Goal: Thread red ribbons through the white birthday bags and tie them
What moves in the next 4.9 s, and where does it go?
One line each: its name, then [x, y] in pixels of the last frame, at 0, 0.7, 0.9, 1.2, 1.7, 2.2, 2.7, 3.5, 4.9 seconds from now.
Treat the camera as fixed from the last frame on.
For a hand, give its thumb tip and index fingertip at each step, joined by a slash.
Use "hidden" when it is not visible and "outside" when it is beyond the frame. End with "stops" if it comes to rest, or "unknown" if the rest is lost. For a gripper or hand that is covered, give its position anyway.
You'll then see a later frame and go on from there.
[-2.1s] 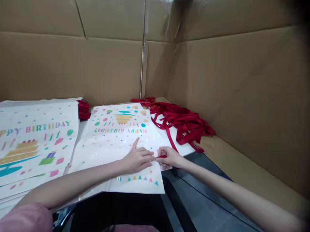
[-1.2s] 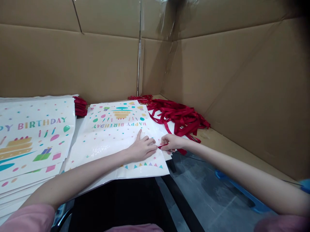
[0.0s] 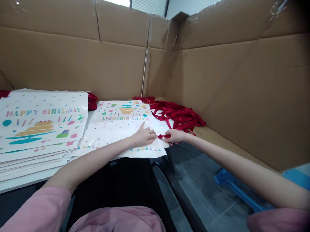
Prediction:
red ribbon: [164, 137] [164, 138] [164, 136] [161, 135] [162, 136] [163, 135] [168, 137] [166, 136] [177, 132]
thin wire threading tool: hidden hidden [206, 144] [211, 143] [211, 148] [206, 147] [173, 141] [169, 138] hidden
left hand: [155, 139]/[157, 139] [155, 139]/[157, 139] [155, 140]/[157, 136] [155, 141]/[158, 132] unknown
right hand: [163, 143]/[168, 142] [168, 143]/[170, 143] [169, 140]/[168, 140] [162, 138]/[162, 138] [161, 138]/[161, 138] [164, 136]/[164, 136] [183, 142]/[183, 143] [176, 136]/[177, 138] [198, 121]/[192, 124]

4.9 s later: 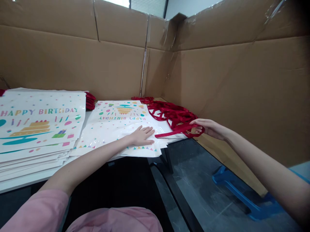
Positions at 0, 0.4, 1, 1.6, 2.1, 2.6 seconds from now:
white birthday bag: [119, 140] [119, 141] [120, 141] [121, 140] [122, 140] [126, 141]
red ribbon: [174, 133] [173, 138] [173, 138] [163, 135] [165, 137] [170, 136]
right hand: [195, 122]/[190, 125] [190, 139]/[189, 139] [192, 139]/[191, 140] [166, 134]/[165, 135] [169, 138]/[169, 138] [165, 136]/[168, 136]

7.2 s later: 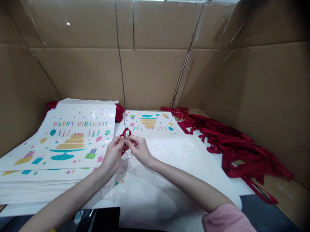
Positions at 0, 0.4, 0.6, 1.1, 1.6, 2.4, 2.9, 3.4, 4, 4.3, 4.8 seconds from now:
white birthday bag: [174, 184] [174, 184] [174, 184] [174, 184] [174, 184] [174, 184] [167, 177] [171, 182] [174, 177] stops
red ribbon: [126, 139] [121, 131] [123, 134] [115, 132] [116, 135] [127, 140] stops
thin wire threading tool: [121, 64] [117, 87] [111, 86] [120, 103] [118, 112] [108, 117] [107, 117] [114, 114] [101, 121] stops
left hand: [127, 138]/[123, 142] [123, 134]/[120, 121] [122, 131]/[125, 129] [106, 127]/[107, 127] [102, 134]/[104, 130] [133, 135]/[131, 138] [133, 135]/[133, 137] [133, 139]/[130, 141] [131, 138]/[126, 141] stops
right hand: [124, 140]/[125, 146] [131, 135]/[133, 142] [131, 134]/[134, 141] [136, 135]/[139, 141] [136, 139]/[138, 146] [135, 143]/[138, 146] [133, 142]/[136, 147] [135, 146]/[135, 140] [134, 143]/[133, 141] [135, 143]/[134, 143] [135, 143]/[136, 145]

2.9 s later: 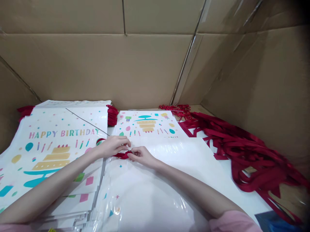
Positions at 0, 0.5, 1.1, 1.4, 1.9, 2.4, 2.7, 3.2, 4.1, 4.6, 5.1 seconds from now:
white birthday bag: [170, 188] [174, 192] [177, 185] [176, 184] [176, 184] [176, 184] [176, 185] [176, 185] [175, 185] [175, 184] [173, 183]
red ribbon: [120, 154] [117, 154] [118, 153] [118, 153] [120, 154] [121, 155] [121, 155] [121, 155] [122, 154] [121, 153] [109, 156]
thin wire threading tool: [94, 126] [105, 121] [89, 129] [88, 130] [89, 132] [89, 133] [89, 134] [89, 134] [80, 135] [82, 138] [71, 145]
left hand: [128, 147]/[129, 148] [129, 150]/[125, 152] [127, 148]/[121, 151] [126, 148]/[120, 152] [127, 149]/[120, 152] [128, 149]/[120, 153] [128, 149]/[120, 153] [128, 149]/[120, 153] [128, 148]/[123, 152] [124, 149]/[122, 150] [118, 149]/[115, 152]
right hand: [129, 154]/[133, 160] [131, 159]/[131, 150] [131, 154]/[129, 151] [132, 154]/[130, 153] [132, 153]/[133, 155] [132, 153]/[135, 156] [132, 153]/[135, 156] [132, 153]/[135, 156] [131, 152]/[130, 150] [132, 154]/[129, 153] [131, 159]/[126, 155]

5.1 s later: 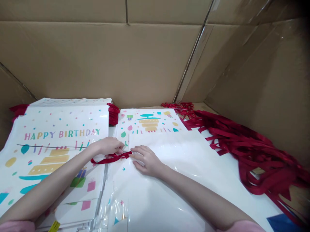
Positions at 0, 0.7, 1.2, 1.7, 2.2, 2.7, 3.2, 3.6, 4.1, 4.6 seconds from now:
white birthday bag: [177, 184] [177, 184] [178, 186] [178, 188] [179, 190] [182, 192] [180, 191] stops
red ribbon: [111, 158] [110, 152] [110, 152] [110, 155] [112, 159] [121, 155] [127, 156] [128, 157] [129, 152] [131, 152]
thin wire threading tool: [70, 148] [88, 144] [85, 142] [89, 150] [112, 151] [126, 146] hidden hidden hidden hidden
left hand: [121, 150]/[117, 153] [111, 140]/[108, 143] [89, 143]/[87, 146] [99, 150]/[97, 152] [109, 153]/[110, 154] [123, 149]/[124, 150] [130, 148]/[130, 150] [126, 161]/[121, 159] [123, 150]/[125, 147] [127, 148]/[127, 151]
right hand: [135, 162]/[129, 156] [134, 162]/[128, 155] [134, 162]/[127, 156] [133, 163]/[127, 157] [131, 166]/[125, 158] [143, 163]/[138, 153] [150, 163]/[144, 149] stops

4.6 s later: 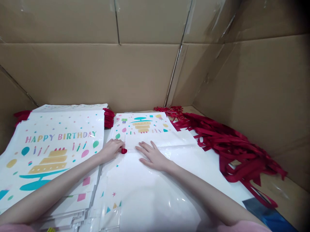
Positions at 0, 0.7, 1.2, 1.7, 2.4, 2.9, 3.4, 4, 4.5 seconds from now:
white birthday bag: [165, 184] [161, 184] [152, 188] [150, 186] [150, 186] [147, 185] [149, 187] [150, 183] [150, 183]
red ribbon: [124, 151] [123, 151] [154, 148] [187, 146] [191, 142] [188, 145] [188, 145] [185, 144] [187, 145]
thin wire threading tool: hidden hidden hidden hidden [212, 138] hidden hidden [150, 134] [150, 134]
left hand: [120, 147]/[121, 150] [122, 145]/[123, 147] [122, 158]/[126, 146] [121, 157]/[128, 150] [120, 156]/[128, 152] [120, 156]/[128, 151] [120, 156]/[129, 152] [110, 150]/[106, 152] [111, 148]/[106, 150]
right hand: [141, 159]/[136, 148] [143, 158]/[139, 147] [157, 143]/[155, 141] [183, 144]/[186, 146] [207, 136]/[210, 137] unknown

